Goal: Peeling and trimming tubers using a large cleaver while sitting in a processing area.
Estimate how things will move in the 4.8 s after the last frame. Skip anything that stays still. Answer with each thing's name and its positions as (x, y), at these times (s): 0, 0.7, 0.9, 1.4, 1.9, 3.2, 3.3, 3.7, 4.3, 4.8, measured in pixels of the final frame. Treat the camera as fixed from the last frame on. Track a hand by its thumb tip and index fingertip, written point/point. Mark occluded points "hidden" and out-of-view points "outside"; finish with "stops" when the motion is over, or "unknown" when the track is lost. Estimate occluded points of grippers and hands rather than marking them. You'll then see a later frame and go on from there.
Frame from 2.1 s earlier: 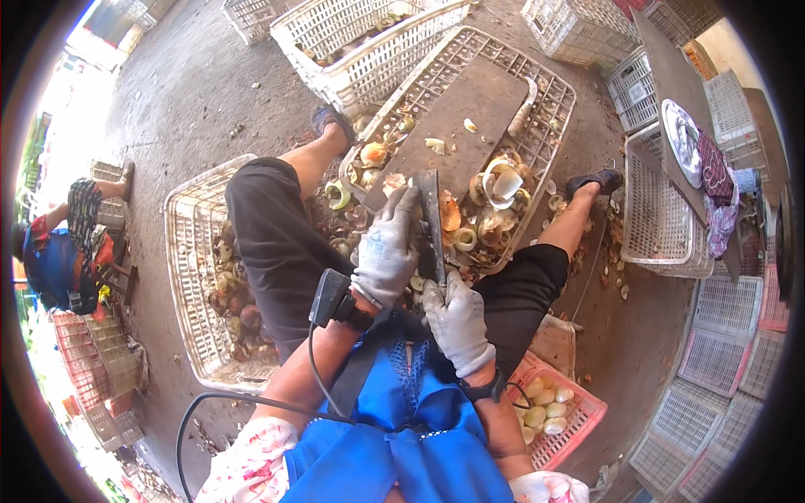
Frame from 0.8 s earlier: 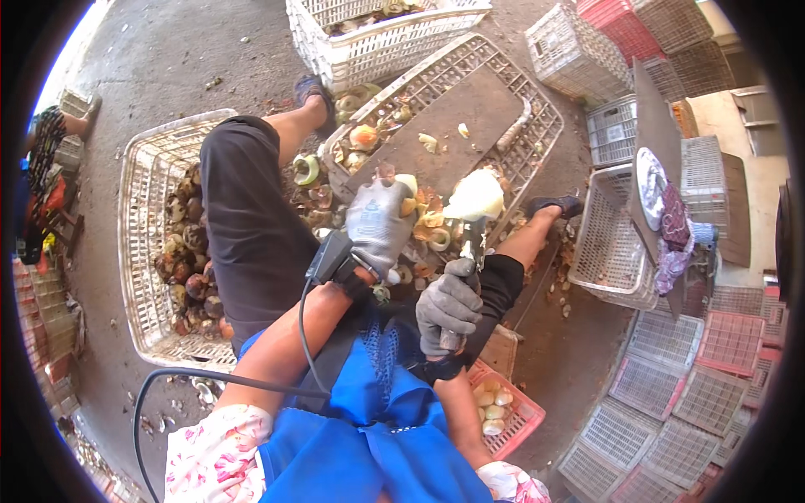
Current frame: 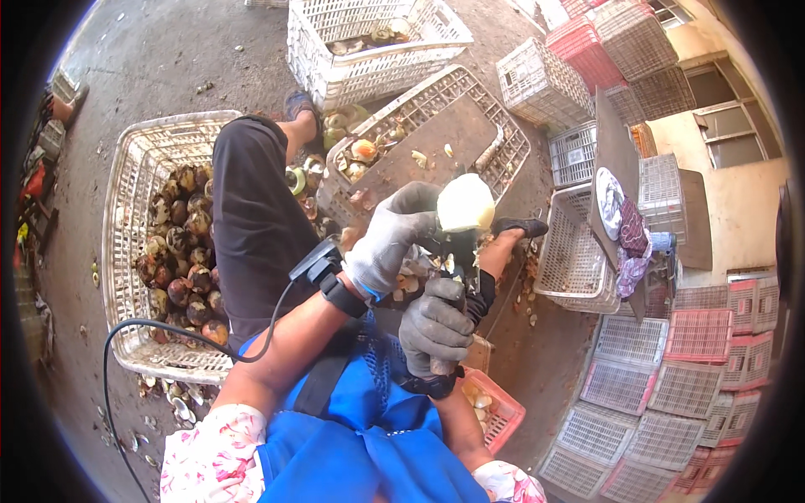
large steel cleaver: (460, 251) (468, 246) (469, 246) (479, 247) (474, 249) (544, 357) (573, 419) (503, 442) (441, 190) (444, 203)
round pale tuber: (465, 204) (468, 197) (471, 196) (488, 199) (476, 197) (571, 317) (579, 397) hidden hidden hidden
left hand: (444, 218)/(449, 202) (458, 231)/(449, 210) (454, 231)/(454, 223) (424, 199)/(427, 197) (454, 236)/(457, 233) (336, 183)/(340, 167) (319, 143)/(322, 124) (112, 173)/(110, 162) (206, 297)/(199, 282) (234, 265)/(236, 254)
right hand: (466, 291)/(467, 295) (470, 290)/(474, 293) (472, 286)/(475, 293) (471, 291)/(477, 299) (475, 291)/(477, 297) (523, 381)/(506, 396) (522, 437)/(509, 440) (466, 412)/(457, 414) (441, 229)/(450, 220) (433, 247)/(430, 251)

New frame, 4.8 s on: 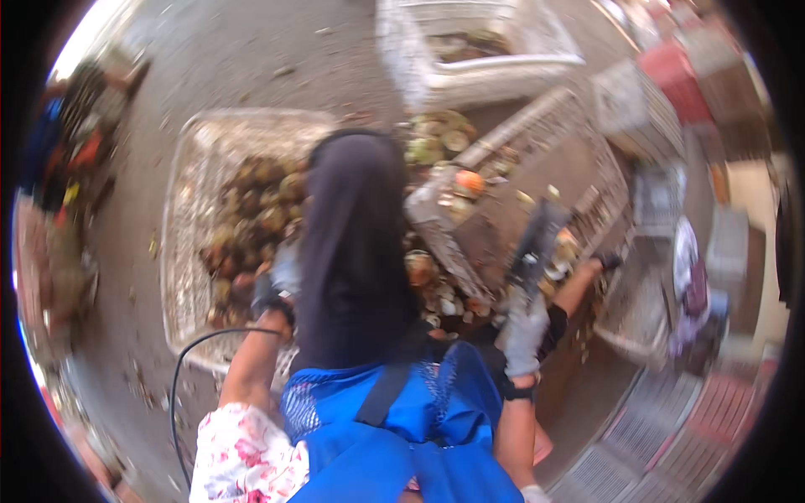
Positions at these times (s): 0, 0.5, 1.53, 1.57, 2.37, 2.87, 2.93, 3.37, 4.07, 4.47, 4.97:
large steel cleaver: (538, 246) (541, 261) (501, 296) (502, 296) (519, 256) (519, 293) (528, 292) (499, 292) (485, 249) (556, 258) (574, 284)
round brownish tuber: hidden (248, 204) (483, 242) (483, 244) (501, 261) (490, 248) (489, 250) (489, 256) (493, 266) (488, 254) (500, 251)
left hand: (309, 261)/(312, 250) (211, 267)/(243, 173) (486, 267)/(475, 219) (487, 267)/(474, 219) (484, 282)/(507, 236) (501, 276)/(482, 225) (494, 274)/(484, 224) (485, 282)/(483, 228) (501, 285)/(491, 246) (495, 278)/(478, 221) (499, 235)/(476, 230)
right hand: (518, 291)/(514, 293) (515, 312)/(513, 313) (510, 359)/(526, 330) (510, 362)/(525, 332) (507, 307)/(510, 293) (511, 346)/(522, 323) (519, 348)/(531, 324) (515, 356)/(527, 325) (506, 302)/(512, 289) (530, 303)/(524, 302) (524, 331)/(517, 323)

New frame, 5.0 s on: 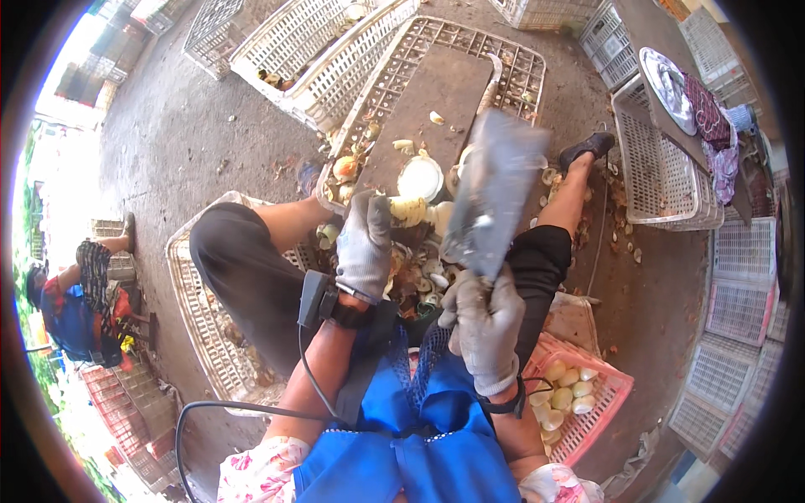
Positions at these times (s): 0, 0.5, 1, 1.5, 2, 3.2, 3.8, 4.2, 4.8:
large steel cleaver: (493, 196) (412, 218) (409, 223) (412, 228) (424, 222) (473, 230) (475, 246) (436, 248) (600, 348)
round brownish tuber: (405, 210) (396, 206) (400, 208) (400, 210) (398, 208) (463, 188) (463, 197) (421, 197) (631, 298)
left hand: (378, 200)/(379, 205) (382, 201)/(370, 185) (389, 223)/(394, 190) (390, 213)/(389, 191) (378, 218)/(367, 205) (414, 203)/(405, 194) (425, 208)/(429, 175) (422, 206)/(430, 190) (383, 255)/(383, 246)
right hand: (453, 279)/(449, 273) (415, 277)/(419, 268) (409, 275)/(416, 262) (409, 271)/(410, 258) (428, 271)/(426, 274) (487, 261)/(472, 255) (498, 286)/(476, 281) (462, 286)/(445, 288) (586, 384)/(584, 407)

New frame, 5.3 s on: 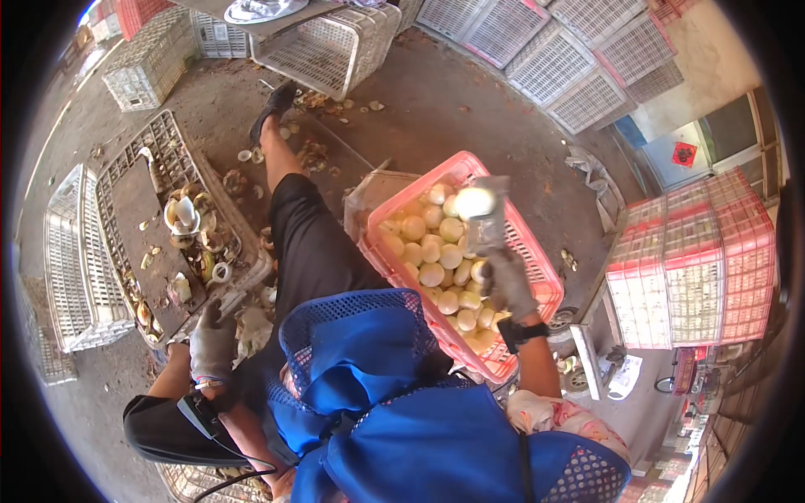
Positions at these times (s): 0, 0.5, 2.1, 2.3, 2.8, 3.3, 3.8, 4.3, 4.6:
large steel cleaver: (487, 220) (397, 145) (215, 303) (205, 250) (208, 269) (201, 290) (212, 311) (194, 305) (196, 264)
round reddish-brown tuber: hidden hidden (145, 464) (167, 325) (186, 311) (192, 325) (194, 327) (197, 324) (190, 318)
left hand: (225, 318)/(224, 307) outside/(179, 497) (154, 460)/(129, 453) (177, 326)/(153, 324) (204, 308)/(169, 312) (212, 327)/(176, 324) (211, 317)/(179, 326) (214, 318)/(184, 322) (202, 331)/(166, 303)
right hand: (486, 246)/(480, 253) (391, 200)/(386, 214) (240, 282)/(225, 271) (253, 270)/(239, 260) (254, 293)/(244, 282) (249, 301)/(230, 283) (264, 299)/(240, 286) (214, 303)/(212, 294) (233, 286)/(238, 282)

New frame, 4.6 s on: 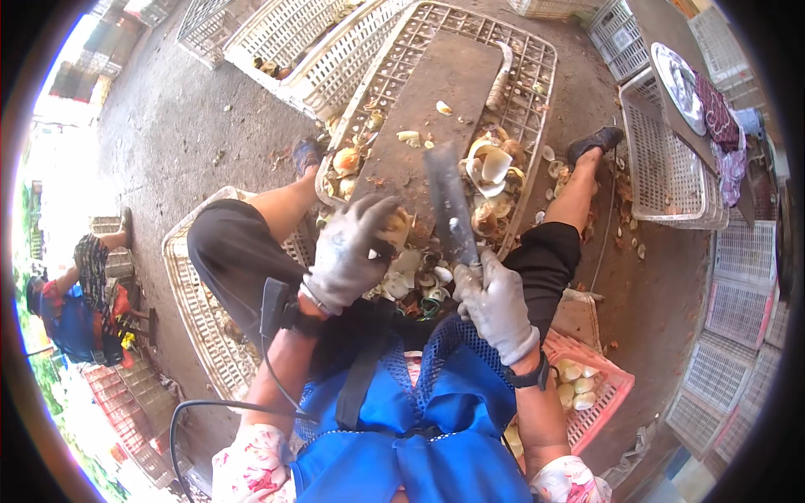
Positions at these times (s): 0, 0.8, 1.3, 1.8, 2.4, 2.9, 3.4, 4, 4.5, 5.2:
large steel cleaver: (450, 207) (426, 240) (417, 216) (442, 237) (429, 233) (436, 233) (436, 226) (437, 224) (429, 232) (445, 229)
round reddish-brown tuber: (390, 231) (398, 227) (408, 229) (406, 216) (403, 221) hidden hidden hidden (394, 215) (419, 211)
left hand: (383, 247)/(389, 197) (419, 245)/(386, 202) (425, 246)/(391, 204) (396, 217)/(380, 193) (395, 218)/(388, 201) (422, 234)/(413, 186) (425, 216)/(415, 183) (434, 210)/(415, 164) (395, 217)/(382, 202) (400, 216)/(399, 200)
right hand: (456, 271)/(458, 267) (478, 298)/(476, 265) (450, 255)/(452, 240) (448, 307)/(448, 295) (435, 296)/(440, 294) (439, 293)/(449, 277) (447, 284)/(449, 261) (442, 278)/(450, 253) (438, 288)/(437, 270) (453, 283)/(457, 289)

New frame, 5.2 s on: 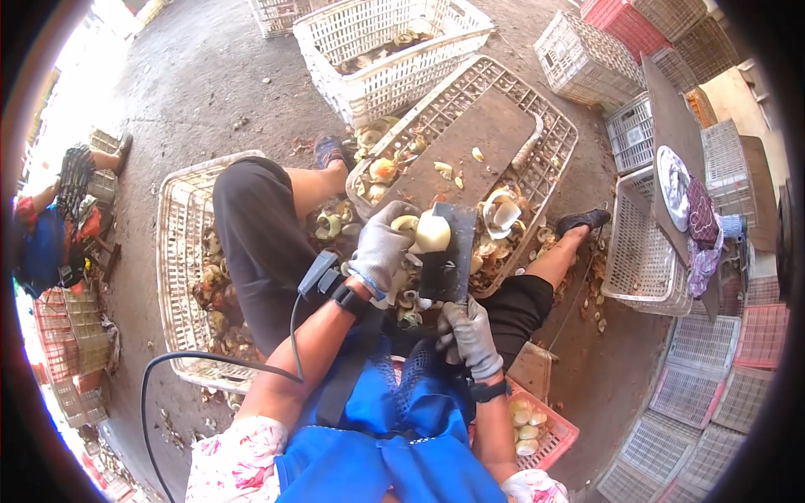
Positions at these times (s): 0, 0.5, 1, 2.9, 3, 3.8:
large steel cleaver: (449, 255) (454, 262) (593, 399) (620, 311) (627, 343) (579, 221)
round reddish-brown tuber: (431, 233) (459, 226) (626, 373) (565, 319) (578, 348) hidden
curved tuber peel: (404, 225) (430, 222) (424, 224) (393, 228) (394, 223) (366, 149)
left hand: (412, 233)/(415, 218) (428, 226)/(417, 211) (408, 225)/(414, 212) (372, 235)/(374, 204) (372, 229)/(372, 198) (224, 119)/(230, 105)
right hand: (443, 304)/(445, 310) (472, 294)/(459, 301) (555, 431)/(543, 444) (573, 345)/(568, 331) (578, 376)/(574, 365) (553, 262)/(543, 252)

